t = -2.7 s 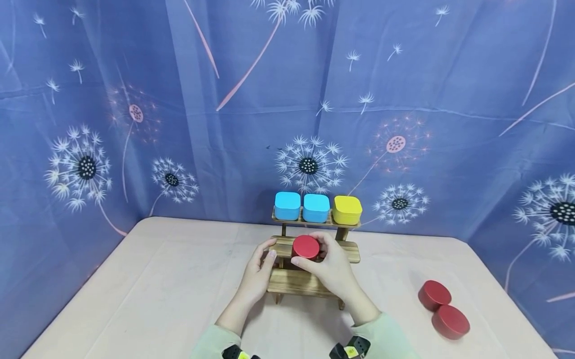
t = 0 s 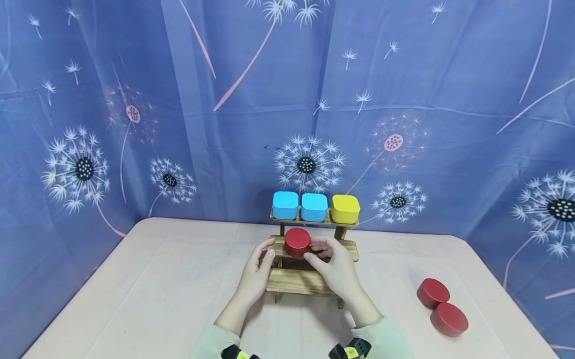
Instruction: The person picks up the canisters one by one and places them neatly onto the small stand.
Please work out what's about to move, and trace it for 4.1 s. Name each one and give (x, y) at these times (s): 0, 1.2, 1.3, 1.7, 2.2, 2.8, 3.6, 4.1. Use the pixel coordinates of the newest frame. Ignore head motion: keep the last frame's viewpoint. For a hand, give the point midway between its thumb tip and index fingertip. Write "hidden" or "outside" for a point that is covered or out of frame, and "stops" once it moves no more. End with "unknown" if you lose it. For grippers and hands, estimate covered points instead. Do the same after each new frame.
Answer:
right hand: (310, 248) (339, 257) (344, 259) (360, 268) (381, 275) (407, 281) (434, 279) (446, 281)

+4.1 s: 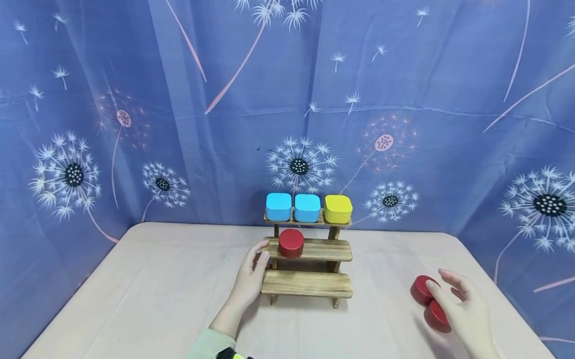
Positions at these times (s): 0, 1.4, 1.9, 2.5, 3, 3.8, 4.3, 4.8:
right hand: (438, 277) (435, 292) (440, 302) (443, 314) (443, 314) (445, 309) (442, 307) (437, 305)

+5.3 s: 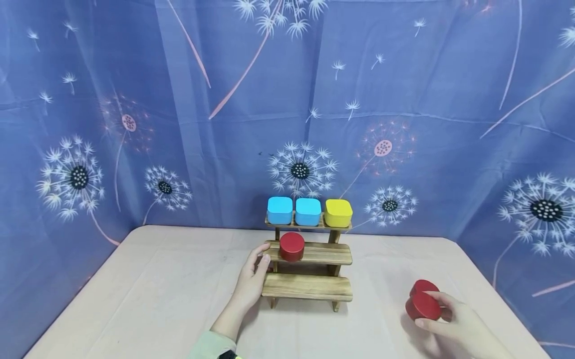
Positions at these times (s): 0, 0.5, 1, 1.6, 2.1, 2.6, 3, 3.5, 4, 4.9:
round red canister: (423, 308) (410, 299) (403, 292) (391, 284) (379, 276) (370, 269) (361, 263) (350, 257) (339, 253) (330, 251)
right hand: (425, 306) (411, 298) (405, 291) (392, 283) (381, 274) (370, 266) (361, 261) (350, 256) (342, 251) (334, 251)

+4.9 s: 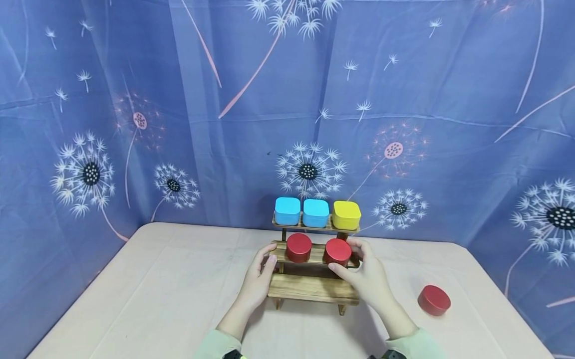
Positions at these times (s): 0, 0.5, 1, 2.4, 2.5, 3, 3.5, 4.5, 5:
right hand: (342, 253) (345, 257) (343, 261) (360, 271) (362, 272) (380, 274) (396, 272) (431, 269) (440, 276)

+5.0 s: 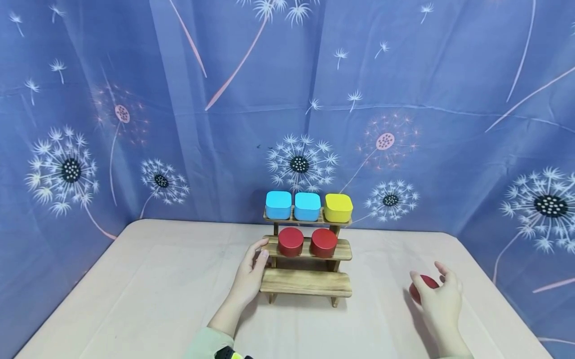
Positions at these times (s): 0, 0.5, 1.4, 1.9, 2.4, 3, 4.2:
round red canister: (425, 288) (425, 288) (423, 287) (423, 286) (421, 283) (414, 278) (397, 276)
right hand: (431, 267) (428, 274) (424, 283) (424, 282) (423, 279) (412, 271) (394, 268)

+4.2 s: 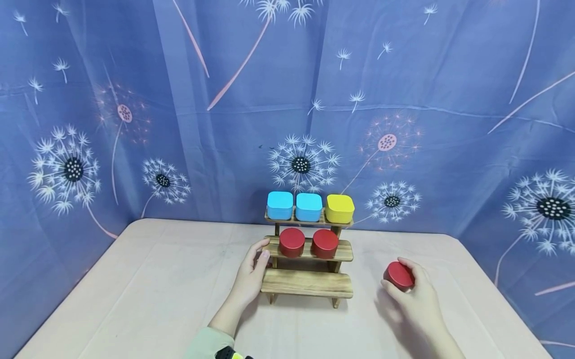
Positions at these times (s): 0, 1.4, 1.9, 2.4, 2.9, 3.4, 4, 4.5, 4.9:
round red canister: (399, 277) (387, 273) (379, 275) (370, 276) (363, 278) (358, 279) (350, 279) (342, 281) (334, 282)
right hand: (395, 269) (383, 268) (375, 270) (367, 272) (361, 273) (357, 274) (350, 276) (342, 278) (334, 278)

